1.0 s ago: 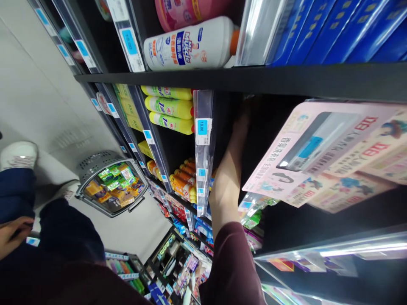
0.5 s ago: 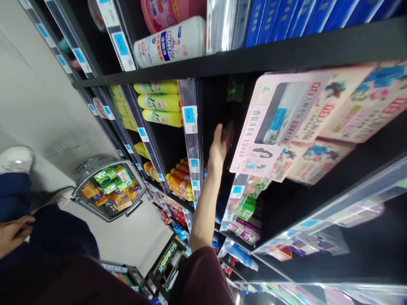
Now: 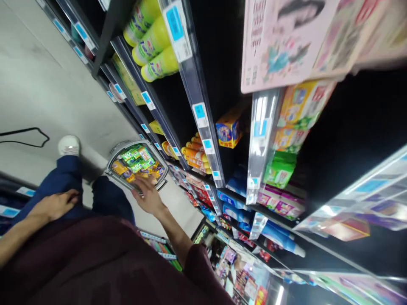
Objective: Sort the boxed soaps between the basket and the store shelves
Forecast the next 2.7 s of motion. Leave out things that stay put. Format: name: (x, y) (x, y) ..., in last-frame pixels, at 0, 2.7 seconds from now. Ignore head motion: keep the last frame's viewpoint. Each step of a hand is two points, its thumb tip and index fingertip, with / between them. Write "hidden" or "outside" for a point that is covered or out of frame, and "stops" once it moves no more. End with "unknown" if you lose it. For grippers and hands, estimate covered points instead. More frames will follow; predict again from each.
left hand: (77, 195)/(80, 195) (86, 176)/(86, 176)
right hand: (134, 191)/(131, 184) (119, 171)/(125, 165)

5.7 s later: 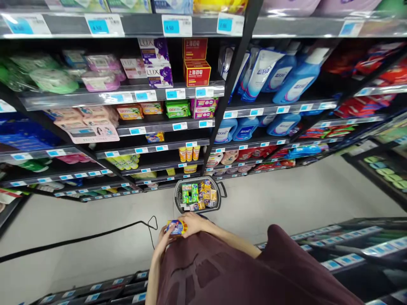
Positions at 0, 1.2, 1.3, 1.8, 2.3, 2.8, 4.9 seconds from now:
yellow and blue OMO soap pack: (176, 227) (175, 222) (176, 222) (185, 218) (180, 220) (189, 213) (217, 203)
left hand: (174, 224)/(171, 224) (166, 222)/(167, 213) (168, 221)/(168, 213) (179, 221)/(174, 213) (173, 219)/(169, 211) (169, 213)/(170, 211) (179, 190)/(177, 187)
right hand: (183, 235)/(178, 224) (176, 239)/(178, 207) (178, 235)/(180, 206) (188, 215)/(187, 210) (183, 213)/(182, 212) (195, 205)/(193, 207) (222, 206)/(219, 205)

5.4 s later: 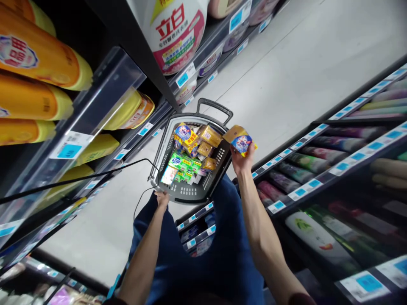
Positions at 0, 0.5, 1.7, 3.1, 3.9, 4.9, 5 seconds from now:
grey shopping basket: (191, 159) (195, 176) (183, 158) (174, 171) stops
yellow and blue OMO soap pack: (240, 141) (218, 140) (189, 140) (190, 159) (184, 169) stops
left hand: (172, 187)/(169, 186) (172, 191)/(161, 188) (164, 153)/(161, 152) (164, 170)/(167, 155) (178, 171)/(175, 162) (180, 174)/(173, 161) (180, 175)/(173, 161)
right hand: (252, 143)/(243, 140) (223, 137)/(222, 135) (192, 138)/(192, 131) (190, 159)/(189, 153) (185, 173)/(188, 160) (185, 178)/(187, 158) (185, 178)/(187, 158)

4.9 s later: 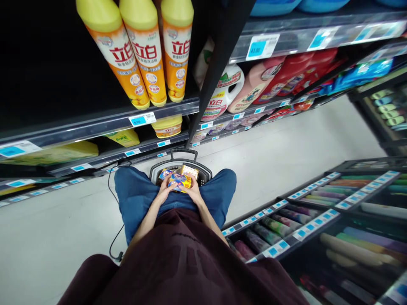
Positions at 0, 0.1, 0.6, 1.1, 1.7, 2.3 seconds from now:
yellow and blue OMO soap pack: (180, 181) (180, 182) (181, 182) (184, 181) (190, 179) (188, 182)
left hand: (177, 183)/(173, 173) (177, 184)/(173, 173) (178, 186)/(174, 174) (179, 192)/(177, 175) (176, 185)/(175, 173) (179, 193)/(180, 179)
right hand: (180, 187)/(187, 174) (180, 188)/(186, 174) (180, 187)/(186, 174) (186, 181)/(194, 175) (200, 176)/(188, 173) (198, 176)/(183, 177)

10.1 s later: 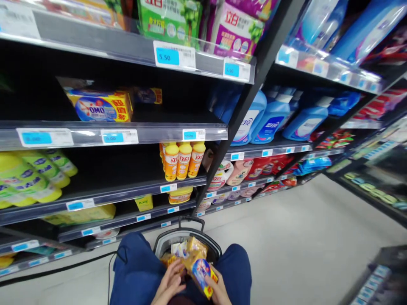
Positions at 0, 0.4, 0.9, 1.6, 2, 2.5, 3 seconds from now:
yellow and blue OMO soap pack: (202, 274) (188, 275) (189, 272) (190, 270) (192, 271) (191, 269) (189, 266)
left hand: (176, 274)/(179, 259) (181, 280)/(182, 256) (182, 276)/(181, 255) (184, 284)/(180, 256) (186, 289)/(185, 259) (186, 280)/(183, 255) (182, 273)/(180, 253)
right hand: (204, 276)/(202, 265) (194, 275)/(193, 267) (193, 277)/(192, 261) (194, 287)/(194, 261) (200, 270)/(197, 259) (201, 261)/(194, 260) (191, 283)/(193, 262)

